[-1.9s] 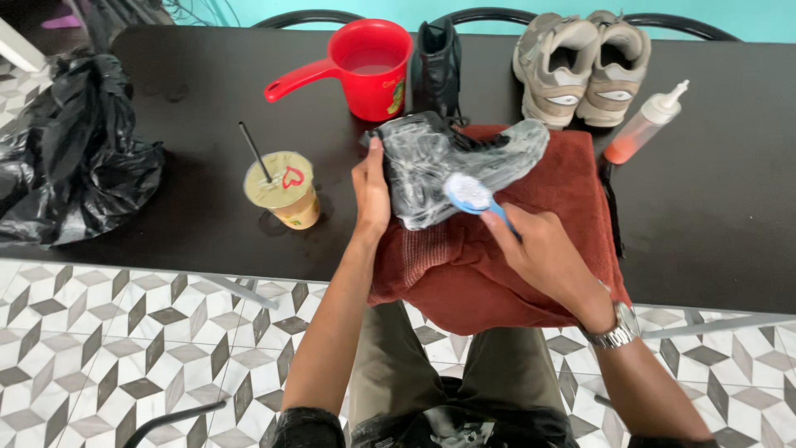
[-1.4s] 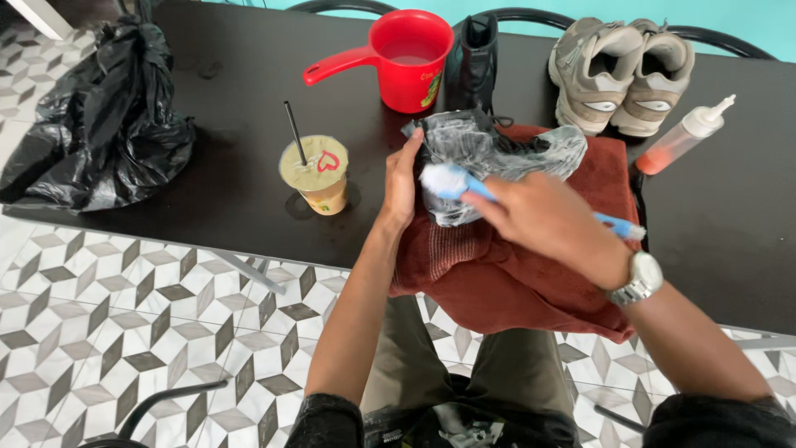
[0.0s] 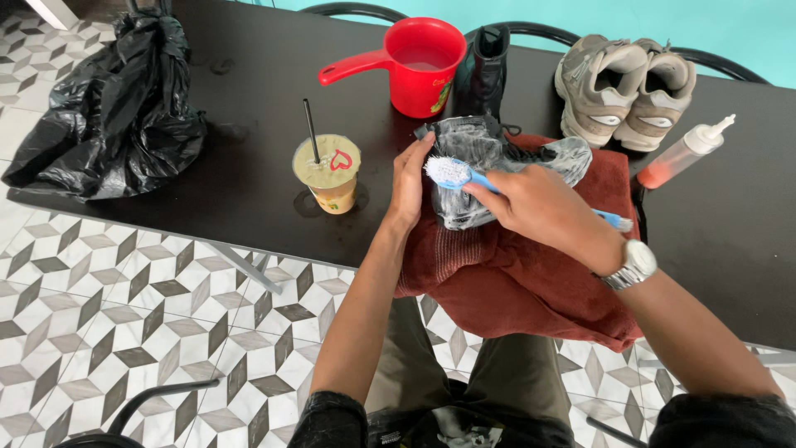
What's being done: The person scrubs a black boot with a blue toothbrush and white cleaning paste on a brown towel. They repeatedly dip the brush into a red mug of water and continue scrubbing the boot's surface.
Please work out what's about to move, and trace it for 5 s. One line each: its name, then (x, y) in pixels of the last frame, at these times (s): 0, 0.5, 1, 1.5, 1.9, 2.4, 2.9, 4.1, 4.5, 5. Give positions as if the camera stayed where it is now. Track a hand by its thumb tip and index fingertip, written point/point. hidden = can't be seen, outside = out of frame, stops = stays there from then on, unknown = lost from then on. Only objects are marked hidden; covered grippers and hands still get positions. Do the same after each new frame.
blue scrubbing brush: (488, 185) (499, 173) (506, 195) (508, 202) (494, 214) (485, 243) (487, 259) (520, 238) (495, 241) (468, 223)
left hand: (436, 137)/(441, 133) (438, 140)/(446, 132) (438, 139)/(446, 131) (436, 134)/(439, 127) (438, 136)/(440, 129) (440, 135)/(441, 126) (440, 135)/(440, 128) (439, 131)/(441, 130) (425, 135)/(413, 178) (444, 133)/(436, 168)
right hand: (472, 189)/(506, 203) (482, 181)/(521, 195) (494, 195)/(537, 219) (489, 205)/(518, 230) (482, 215)/(514, 237) (469, 248)/(497, 256) (474, 267)/(499, 271) (511, 236)/(535, 267) (480, 242)/(498, 259) (448, 230)/(478, 235)

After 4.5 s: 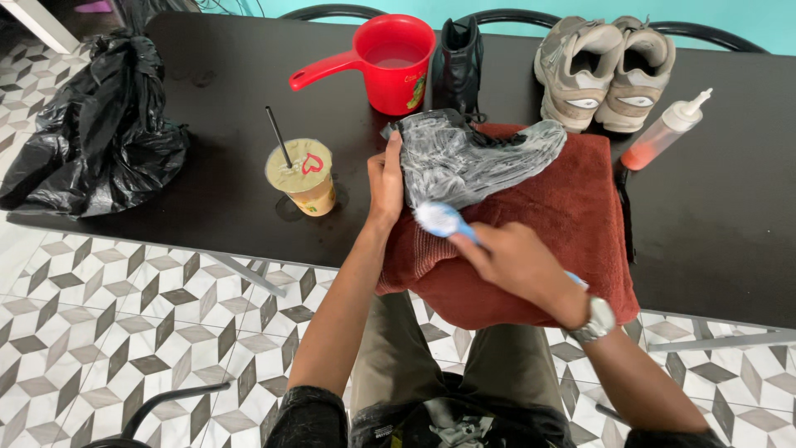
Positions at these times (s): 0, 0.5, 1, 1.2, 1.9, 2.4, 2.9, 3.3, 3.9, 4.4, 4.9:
blue scrubbing brush: (470, 235) (442, 219) (454, 243) (469, 221) (513, 220) (525, 221) (483, 233) (511, 206) (487, 184) (457, 150) (487, 183)
left hand: (398, 133)/(390, 177) (412, 131)/(409, 165) (409, 134)/(400, 172) (410, 131)/(413, 161) (416, 129)/(428, 148) (400, 132)/(392, 174) (400, 132)/(387, 175) (399, 133)/(391, 176) (402, 133)/(398, 176) (399, 136)/(402, 178) (400, 140)/(399, 180)
right hand: (455, 237)/(475, 253) (422, 227)/(454, 230) (443, 251)/(472, 258) (453, 227)/(478, 240) (507, 220)/(529, 256) (509, 229)/(527, 259) (470, 235)/(493, 257) (500, 210)/(523, 238) (472, 183)/(507, 212) (443, 152)/(484, 180) (475, 183)/(515, 214)

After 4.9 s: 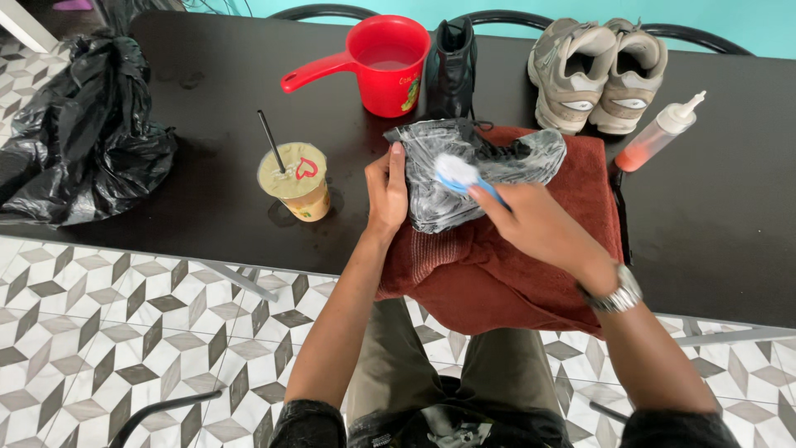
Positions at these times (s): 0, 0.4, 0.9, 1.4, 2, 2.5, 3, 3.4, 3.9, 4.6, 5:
soapy black ankle boot: (470, 164) (473, 162) (466, 165) (466, 166) (465, 170) (491, 185) (489, 181) (489, 178) (521, 177) (564, 163) (545, 164)
blue scrubbing brush: (485, 189) (479, 180) (500, 191) (502, 205) (568, 205) (605, 220) (591, 211) (637, 209) (617, 240) (640, 222) (622, 228)
left hand: (396, 145)/(394, 185) (394, 145)/(394, 186) (394, 145)/(395, 183) (394, 145)/(397, 183) (393, 146)/(398, 180) (431, 175)/(434, 163) (428, 173)/(427, 171) (442, 110)/(446, 110) (537, 63)/(535, 92) (557, 179)/(513, 139) (546, 260)/(504, 191)
right hand: (472, 189)/(514, 220) (467, 179)/(502, 209) (493, 197)/(523, 224) (492, 206)/(516, 237) (560, 206)/(575, 243) (595, 221)/(607, 252) (576, 213)/(590, 245) (633, 207)/(632, 249) (609, 239)/(611, 276) (647, 222)/(629, 271) (626, 232)/(616, 275)

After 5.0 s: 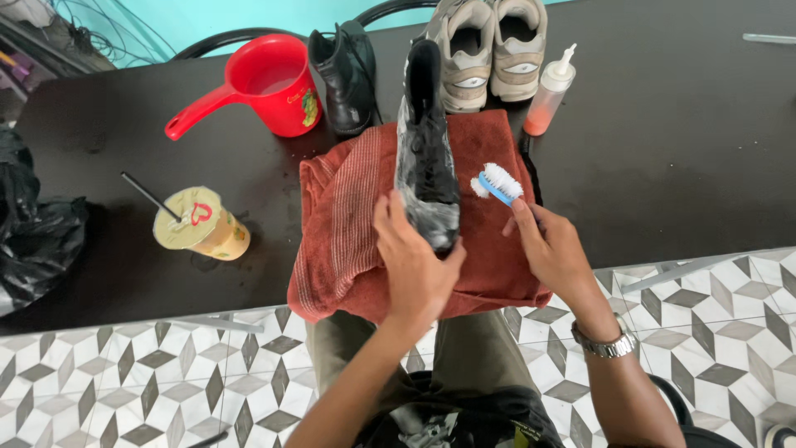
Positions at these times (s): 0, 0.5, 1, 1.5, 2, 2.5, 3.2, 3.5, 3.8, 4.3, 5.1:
soapy black ankle boot: (427, 156) (396, 156) (382, 141) (381, 132) stops
blue scrubbing brush: (514, 200) (474, 211) (430, 196) (369, 231) (373, 228) (394, 219) (382, 222) (386, 218) (349, 236) (409, 209) (419, 177)
left hand: (458, 246)/(390, 191) (377, 251)/(321, 185) (358, 230)/(299, 186) (350, 224)/(319, 190) (347, 220)/(319, 191) (351, 221)/(319, 191) (343, 215)/(318, 193) (345, 217)/(318, 192) (338, 219)/(326, 203) (348, 217)/(320, 191) (347, 215)/(317, 191)
right hand: (516, 204)/(521, 247) (468, 213)/(480, 241) (425, 199)/(446, 225) (357, 239)/(383, 245) (364, 239)/(390, 244) (385, 222)/(411, 244) (369, 232)/(392, 245) (374, 225)/(397, 237) (332, 243)/(346, 230) (398, 219)/(422, 224) (409, 180)/(435, 207)

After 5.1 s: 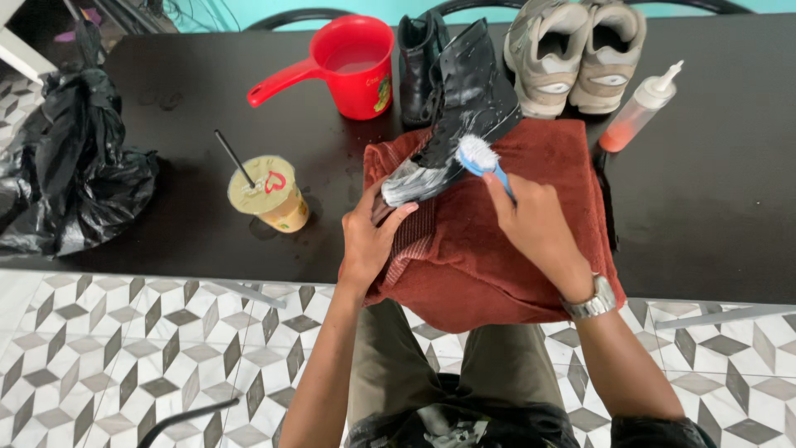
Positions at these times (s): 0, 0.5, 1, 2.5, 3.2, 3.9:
blue scrubbing brush: (499, 177) (479, 197) (483, 190) (491, 201) (501, 178) (492, 189)
left hand: (417, 205)/(387, 177) (418, 208)/(387, 178) (416, 207)/(388, 180) (413, 205)/(387, 181) (417, 209)/(388, 177) (425, 221)/(389, 174)
right hand: (487, 178)/(510, 209) (463, 210)/(488, 234) (468, 197)/(493, 224) (480, 203)/(498, 234) (487, 182)/(509, 212) (479, 197)/(509, 224)

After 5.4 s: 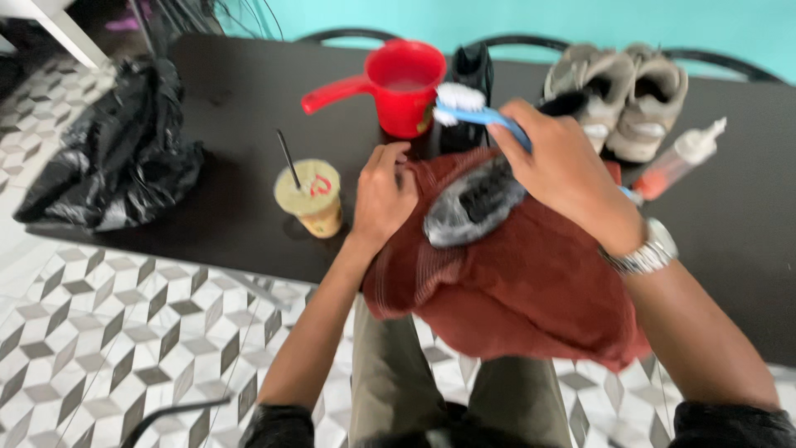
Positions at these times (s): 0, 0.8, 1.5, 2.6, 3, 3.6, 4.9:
soapy black ankle boot: (488, 193) (488, 193) (488, 193) (488, 193) (522, 173) (523, 198) (512, 185)
blue scrubbing brush: (504, 124) (420, 74) (427, 72) (536, 174) (581, 257) (577, 269) (596, 237)
left hand: (401, 171)/(409, 147) (404, 135)/(386, 85) (403, 132)/(384, 84) (420, 138)/(421, 135) (571, 164)/(526, 148) (556, 166)/(520, 174) (453, 217)/(425, 183)
right hand: (494, 135)/(504, 134) (405, 77)/(420, 80) (417, 73)/(432, 81) (535, 181)/(529, 178) (575, 268)/(570, 272) (573, 277)/(581, 293) (594, 241)/(594, 276)

